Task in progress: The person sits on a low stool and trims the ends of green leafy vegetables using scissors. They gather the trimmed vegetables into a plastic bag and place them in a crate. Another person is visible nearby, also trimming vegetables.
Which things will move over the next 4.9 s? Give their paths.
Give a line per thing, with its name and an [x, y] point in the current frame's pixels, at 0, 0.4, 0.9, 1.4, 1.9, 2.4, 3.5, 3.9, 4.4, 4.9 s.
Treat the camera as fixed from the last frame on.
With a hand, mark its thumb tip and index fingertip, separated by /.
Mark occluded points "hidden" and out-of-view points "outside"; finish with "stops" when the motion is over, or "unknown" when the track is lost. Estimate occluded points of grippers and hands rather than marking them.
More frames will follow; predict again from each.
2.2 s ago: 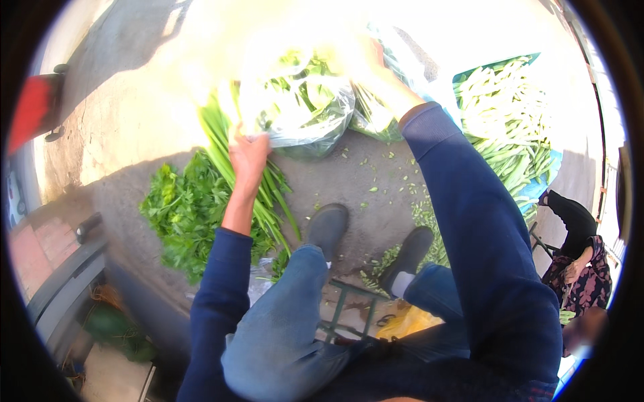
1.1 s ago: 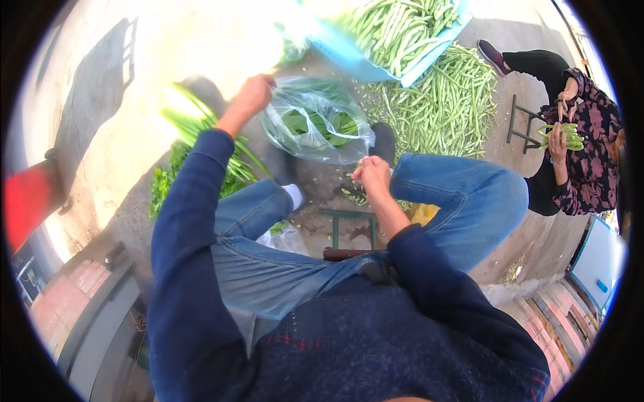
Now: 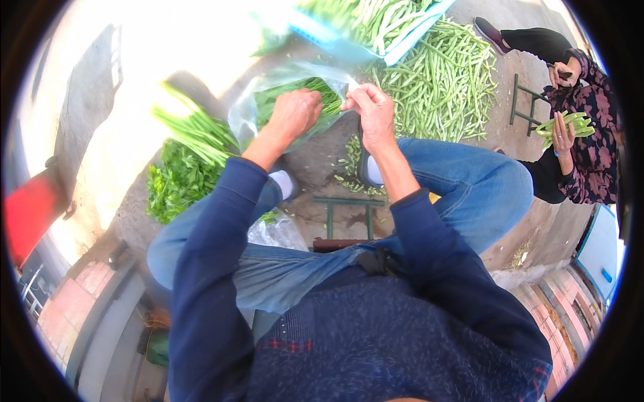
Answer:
clear plastic bag of greens: [287, 100] [293, 89] [308, 94] [320, 115] [344, 98] stops
bunch of spinach: [297, 100] [313, 108] [315, 99] [299, 106] [258, 108] [272, 108] [265, 156] [273, 144] [266, 144] [264, 137]
left hand: [319, 106]/[313, 102] [322, 95]/[311, 68] [314, 100]/[307, 75] [289, 109]/[285, 84] [221, 103]/[214, 73] [275, 118]/[257, 85] [234, 151]/[241, 105] [254, 146]/[251, 97] [243, 151]/[234, 103] [248, 139]/[245, 104]
right hand: [351, 90]/[347, 93] [362, 83]/[352, 74] [382, 72]/[373, 62] [369, 99]/[370, 92] [315, 120]/[324, 104] [284, 132]/[300, 100] [284, 144]/[278, 138] [313, 116]/[297, 110] [305, 125]/[299, 116] [310, 126]/[305, 108]

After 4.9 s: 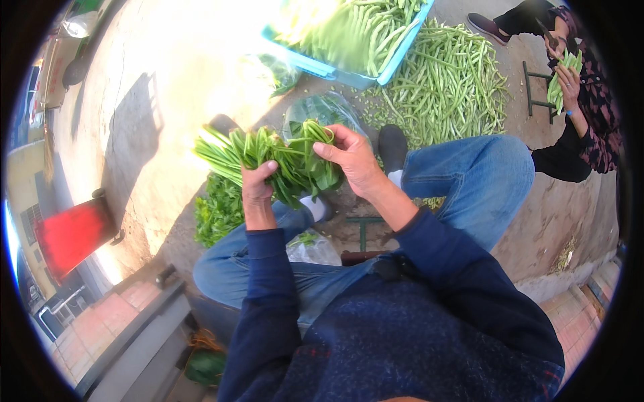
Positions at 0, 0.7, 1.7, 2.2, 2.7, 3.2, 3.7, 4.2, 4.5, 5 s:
bunch of spinach: [285, 161] [289, 177] [320, 151] [324, 153] [327, 151] [334, 152] [341, 146] [345, 160] [347, 151] [346, 155]
left hand: [271, 163]/[268, 136] [235, 179]/[237, 145] [331, 148]/[317, 123] [310, 147]/[311, 121] [289, 140]/[302, 125] [317, 142]/[307, 116] [338, 145]/[309, 122] [323, 141]/[318, 125] [336, 139]/[323, 133] [326, 141]/[319, 129]
right hand: [316, 147]/[313, 133] [384, 108]/[357, 107] [339, 127]/[334, 115] [320, 148]/[325, 120] [344, 140]/[335, 118] [329, 139]/[330, 119] [331, 137]/[332, 114] [355, 125]/[341, 116] stops

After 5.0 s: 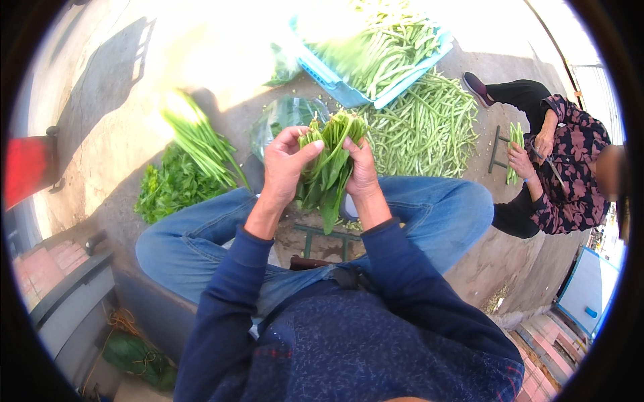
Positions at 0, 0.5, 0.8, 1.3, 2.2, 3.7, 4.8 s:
bunch of spinach: [330, 161] [328, 163] [327, 162] [315, 152] [299, 156] [237, 157] [142, 124]
dark blue-handled scissors: hidden hidden hidden hidden hidden [372, 264] [433, 261]
left hand: [317, 142]/[312, 129] [321, 144]/[314, 127] [318, 145]/[303, 127] [311, 139]/[303, 112] [313, 181]/[302, 148] [255, 140]/[231, 122] [154, 128]/[147, 63]
right hand: [344, 137]/[337, 122] [347, 140]/[330, 127] [342, 139]/[331, 128] [323, 140]/[319, 125] [299, 154]/[303, 123] [389, 261]/[385, 265] [431, 254]/[429, 255]

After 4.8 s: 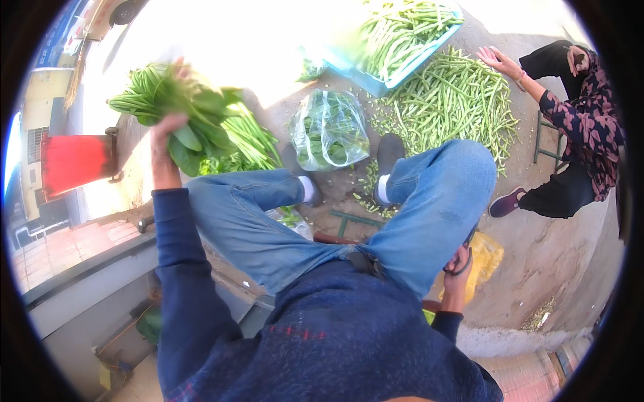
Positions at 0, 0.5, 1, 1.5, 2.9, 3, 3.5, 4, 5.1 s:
bunch of spinach: [176, 109] [146, 170] [163, 206] [171, 243] [182, 244] [182, 244] [180, 246] [188, 241] [195, 251]
dark blue-handled scissors: [464, 251] [208, 84] [178, 176] [180, 210] [189, 228] stops
left hand: [183, 110]/[179, 69] [159, 174]/[146, 142] [174, 202]/[159, 183] [173, 241]/[169, 230] [190, 250]/[176, 228] [189, 249]/[176, 226] [188, 251]/[175, 231] [197, 250]/[186, 224] [203, 270]/[201, 240]
right hand: [462, 243]/[461, 244] [189, 90]/[203, 88] [166, 187]/[178, 175] [171, 227]/[187, 211] [179, 243]/[198, 227] [181, 242]/[198, 228] [180, 236]/[197, 218] [179, 242]/[198, 226] [185, 240]/[198, 226]

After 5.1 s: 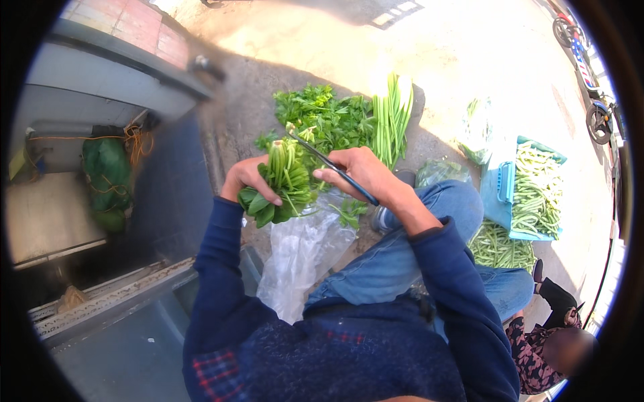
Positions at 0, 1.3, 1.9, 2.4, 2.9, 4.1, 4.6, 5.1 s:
bunch of spinach: [282, 179] [268, 154] [275, 155] [265, 156] [268, 159] [267, 165] [282, 153] [276, 156]
dark blue-handled scissors: [330, 166] [334, 163] [338, 160] [331, 164] [331, 167] [381, 134] [382, 138] [365, 140]
left hand: [273, 207]/[299, 176] [277, 152]/[267, 143] [286, 154]/[274, 141] [265, 150]/[266, 144] [271, 147]/[272, 144] [281, 167]/[281, 153] [288, 145]/[289, 128] [274, 157]/[285, 142]
right hand: [317, 177]/[335, 174] [315, 174]/[337, 163] [323, 168]/[345, 161] [314, 177]/[339, 159] [312, 177]/[343, 165] [368, 117]/[367, 136] [367, 121]/[367, 133] [345, 132]/[349, 145]

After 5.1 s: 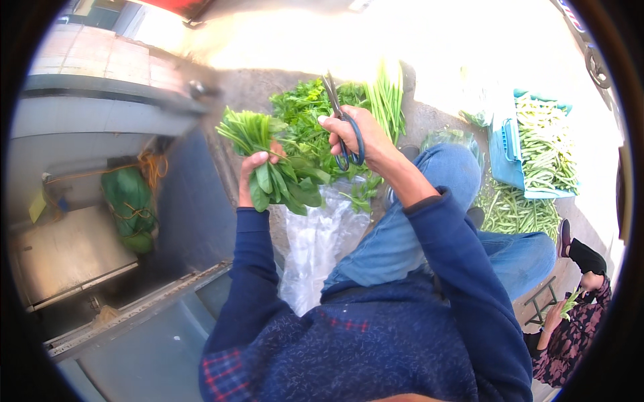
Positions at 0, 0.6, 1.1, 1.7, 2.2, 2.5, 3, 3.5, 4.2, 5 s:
bunch of spinach: [267, 153] [261, 151] [260, 154] [282, 158] [263, 170] [265, 157] [261, 154] [264, 160] [259, 155] [387, 35]
dark blue-handled scissors: [341, 121] [317, 169] [321, 137] [328, 116] [319, 114] [325, 124] [331, 124] [373, 96] [509, 219] [524, 237]
left hand: [264, 154]/[274, 139] [265, 153]/[270, 149] [258, 156]/[264, 155] [284, 162]/[290, 159] [265, 172]/[270, 158] [277, 153]/[264, 137] [274, 145]/[253, 137] [269, 162]/[258, 148] [265, 153]/[255, 141] [398, 36]/[391, 32]
right hand: [319, 117]/[328, 129] [294, 142]/[308, 178] [302, 130]/[318, 152] [311, 128]/[316, 115] [306, 122]/[310, 102] [313, 134]/[318, 127] [316, 133]/[322, 124] [352, 93]/[353, 85] [499, 212]/[498, 215] [518, 233]/[515, 232]

